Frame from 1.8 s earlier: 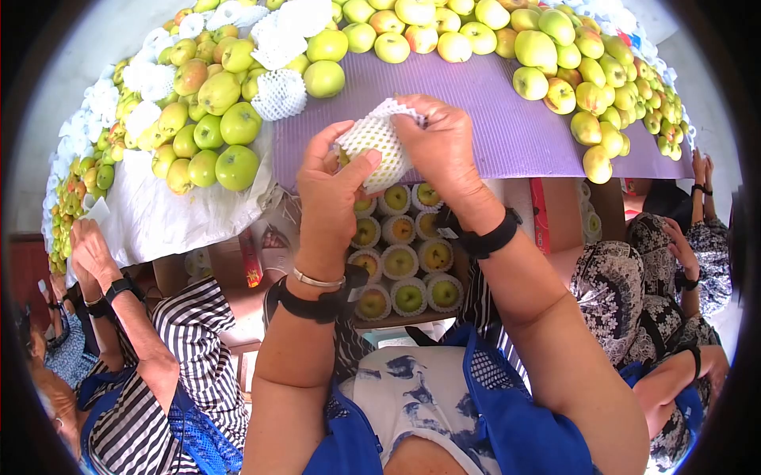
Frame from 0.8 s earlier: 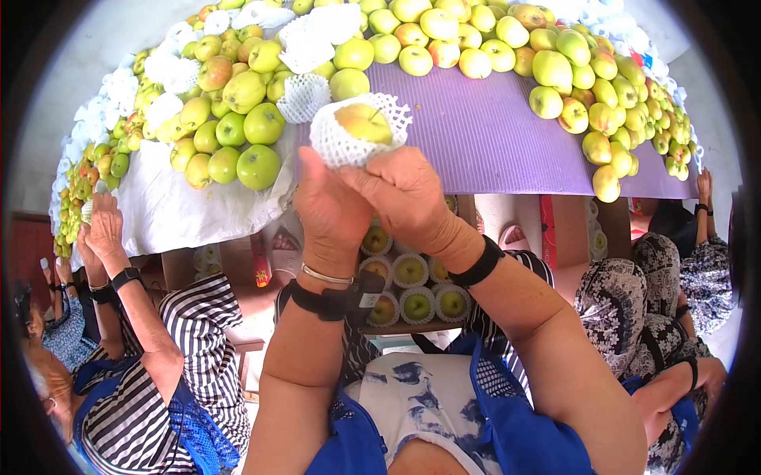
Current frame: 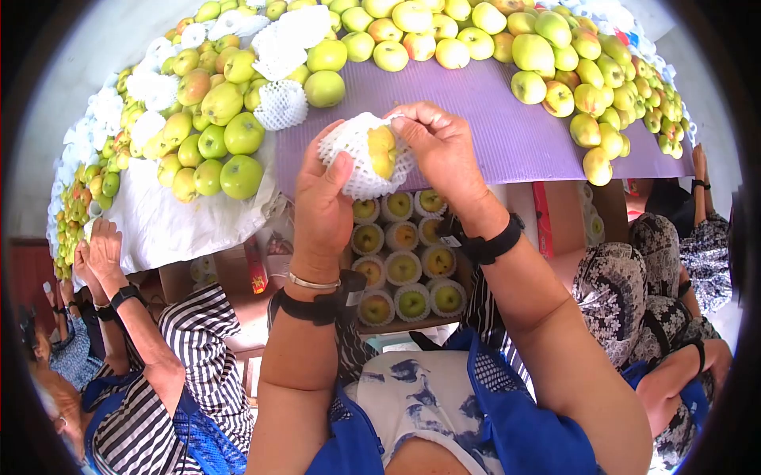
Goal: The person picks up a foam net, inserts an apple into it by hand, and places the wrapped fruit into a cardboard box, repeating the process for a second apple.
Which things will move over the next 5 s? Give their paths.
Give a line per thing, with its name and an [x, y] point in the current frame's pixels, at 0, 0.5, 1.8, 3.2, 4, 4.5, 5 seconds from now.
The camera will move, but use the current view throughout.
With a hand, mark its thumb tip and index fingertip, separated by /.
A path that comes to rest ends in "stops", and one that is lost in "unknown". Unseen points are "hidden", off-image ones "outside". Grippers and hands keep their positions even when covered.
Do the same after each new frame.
yellow-red apple: [375, 153] [368, 142] [366, 167] [433, 260] [438, 263] stops
white foam net: [363, 157] [360, 151] [349, 176] [430, 266] [435, 269] [434, 267] [440, 266]
left hand: [344, 151]/[345, 122] [321, 147]/[343, 118] [304, 147]/[348, 141] [333, 194]/[358, 219] [366, 200]/[381, 217] [371, 193]/[382, 211] [375, 190]/[388, 209]
right hand: [394, 124]/[388, 118] [397, 121]/[386, 127] [360, 204]/[341, 122] [444, 272]/[420, 248] [441, 279]/[423, 248] [440, 276]/[422, 246] [464, 271]/[452, 245]

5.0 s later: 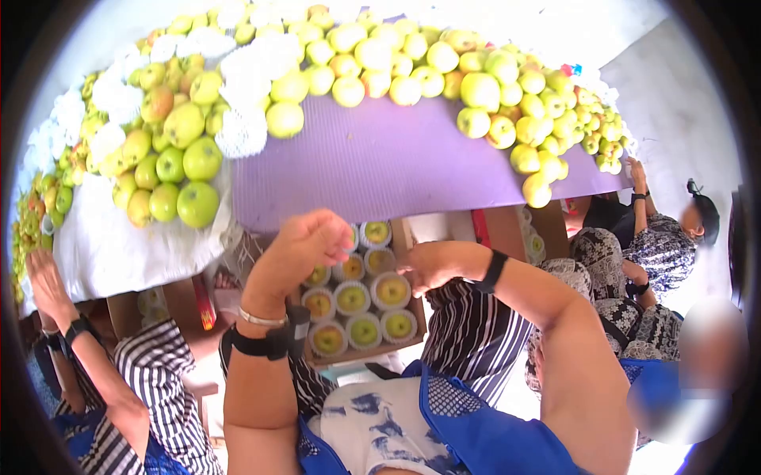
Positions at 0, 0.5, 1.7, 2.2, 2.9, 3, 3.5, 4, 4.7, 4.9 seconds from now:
white foam net: [276, 55] [276, 55] [329, 166] [336, 178] [320, 183] [316, 177] [350, 146] [313, 177] [302, 260] [327, 249]
left hand: [339, 220]/[348, 238] [303, 184]/[319, 197] [293, 172]/[294, 167] [242, 167]/[261, 165] [293, 173]/[295, 159] [284, 169]/[292, 154] [322, 177]/[305, 139] [312, 166]/[305, 149] [263, 215]/[311, 250] [253, 240]/[313, 278]
right hand: [416, 295]/[402, 273] [339, 54]/[343, 41] [342, 166]/[336, 149] [356, 170]/[347, 150] [352, 169]/[335, 155] [352, 169]/[336, 157] [378, 135]/[362, 128] [325, 216]/[334, 140] [304, 226]/[314, 217] [308, 233]/[319, 224]

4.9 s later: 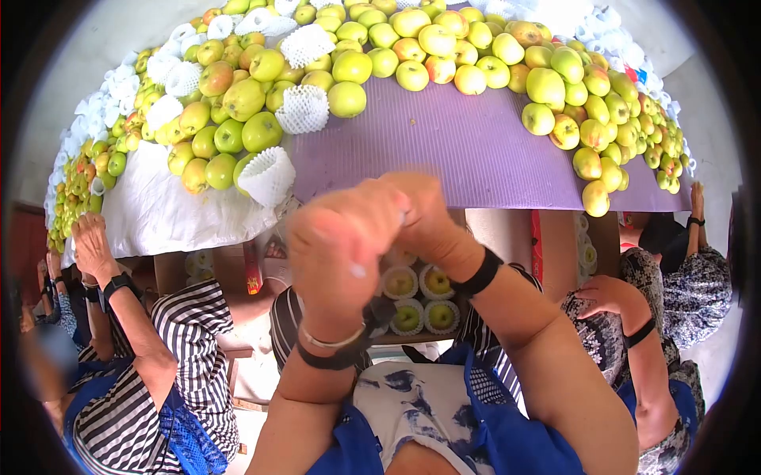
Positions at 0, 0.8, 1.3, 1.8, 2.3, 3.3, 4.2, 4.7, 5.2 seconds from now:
white foam net: [378, 232] [346, 175] [426, 141] [396, 140] [402, 151] [394, 165] stops
green apple: [537, 119] [537, 119] [537, 119] [537, 119] [537, 119] [541, 118] [535, 126] [531, 131] [529, 137]
left hand: [300, 220]/[357, 261] [238, 173]/[286, 195] [362, 157]/[371, 157] [391, 157]/[391, 142] [381, 164]/[375, 142] [369, 150]/[370, 157] [370, 151]/[372, 157] [367, 149]/[371, 155] [363, 146]/[367, 154]
right hand: [362, 214]/[373, 206] [420, 145]/[368, 174] [443, 135]/[450, 129] [406, 178]/[413, 153] [424, 142]/[421, 145] [526, 126]/[553, 113] [522, 131]/[553, 119] [519, 131]/[549, 119] [520, 134]/[544, 128]

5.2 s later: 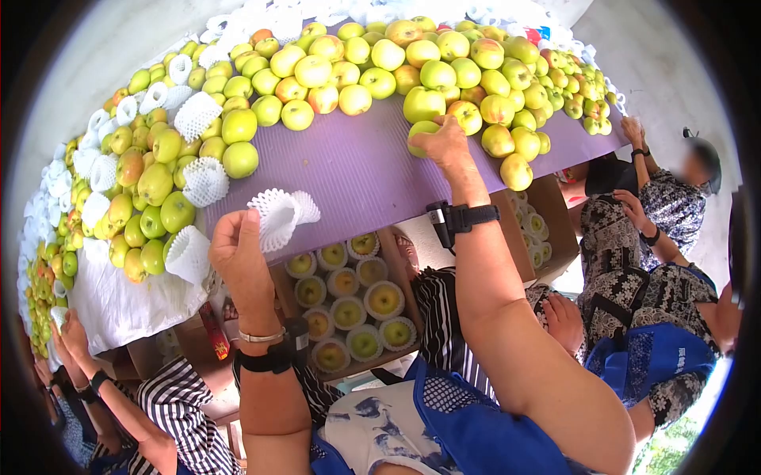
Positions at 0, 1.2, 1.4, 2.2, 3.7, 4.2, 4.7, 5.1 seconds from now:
white foam net: [281, 217] [259, 203] [258, 201] [264, 214] [267, 214] [269, 201] [287, 202] [286, 204]
green apple: [424, 138] [330, 157] [316, 164] [276, 206] [259, 218] [260, 213] [277, 213] [276, 216]
left hand: [249, 211]/[256, 216] [244, 210]/[240, 211] [245, 208]/[240, 212] [256, 210]/[251, 211] [254, 214]/[250, 191] [254, 211]/[249, 190] [254, 210]/[274, 189] [267, 211]/[271, 190]
right hand: [413, 139]/[440, 122] [361, 156]/[324, 134] [342, 177]/[310, 143] [283, 218]/[277, 192] [287, 201]/[272, 189] [306, 162]/[307, 147] [307, 164]/[307, 162] [294, 178]/[292, 174]

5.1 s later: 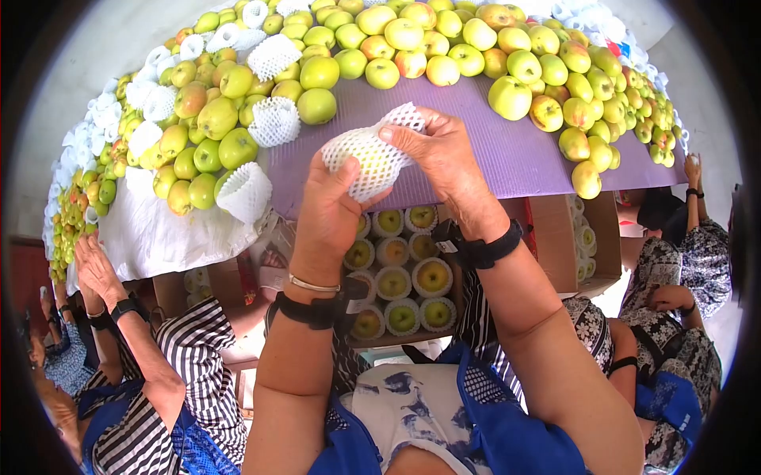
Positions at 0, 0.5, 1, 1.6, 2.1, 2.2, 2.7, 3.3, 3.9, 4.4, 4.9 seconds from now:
white foam net: [370, 154] [367, 159] [330, 149] [323, 148] [345, 158] [350, 158] [363, 157] [345, 149] [355, 154] [360, 170] [376, 196]
green apple: [363, 163] [363, 166] [337, 146] [322, 141] [352, 158] [357, 156] [368, 148] [340, 140] [353, 152] [362, 166] [389, 188]
left hand: [349, 157]/[353, 138] [361, 162]/[351, 144] [316, 161]/[325, 144] [286, 155]/[316, 124] [309, 160]/[337, 125] [320, 157]/[347, 126] [328, 161]/[337, 124] [312, 152]/[338, 120] [314, 152]/[347, 126] [343, 155]/[361, 142] [320, 157]/[356, 142]
right hand: [385, 130]/[382, 126] [386, 134]/[382, 118] [338, 184]/[333, 168] [343, 184]/[355, 175] [371, 150]/[370, 119] [374, 140]/[372, 121] [390, 119]/[382, 126] [376, 149]/[378, 140] [395, 140]/[392, 139] [399, 166]/[392, 113] [387, 221]/[355, 172]

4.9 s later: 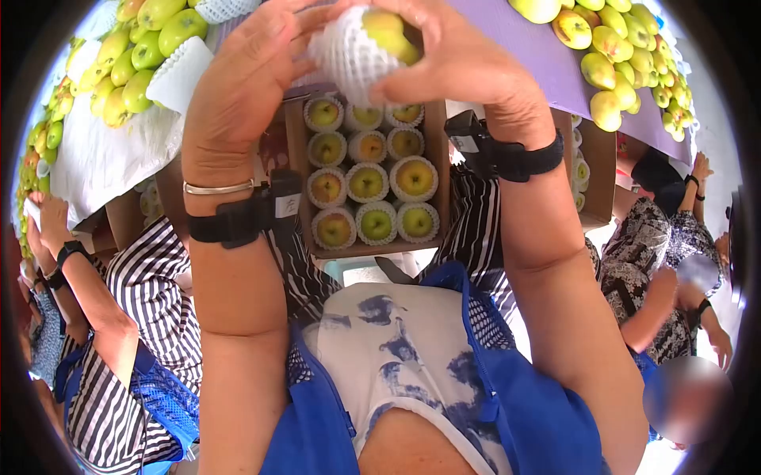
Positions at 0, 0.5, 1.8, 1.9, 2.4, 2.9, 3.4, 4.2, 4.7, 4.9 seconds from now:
white foam net: [360, 55] [351, 135] [327, 149] stops
green apple: [383, 43] [348, 129] [329, 147] stops
white foam net: [181, 75] [181, 75] [181, 75] [181, 75] [181, 75] [181, 75] [167, 73] [303, 8] [323, 12] [339, 16]
left hand: outside [231, 85]/[312, 39] [177, 182]/[240, 113] unknown
right hand: [375, 92]/[329, 24] [343, 160]/[333, 124] [315, 157]/[311, 124] [319, 154]/[310, 127] [318, 168]/[314, 130] [306, 183]/[308, 170] [261, 117]/[266, 110] [329, 28]/[334, 5] [349, 24]/[349, 11] [361, 11]/[361, 6]

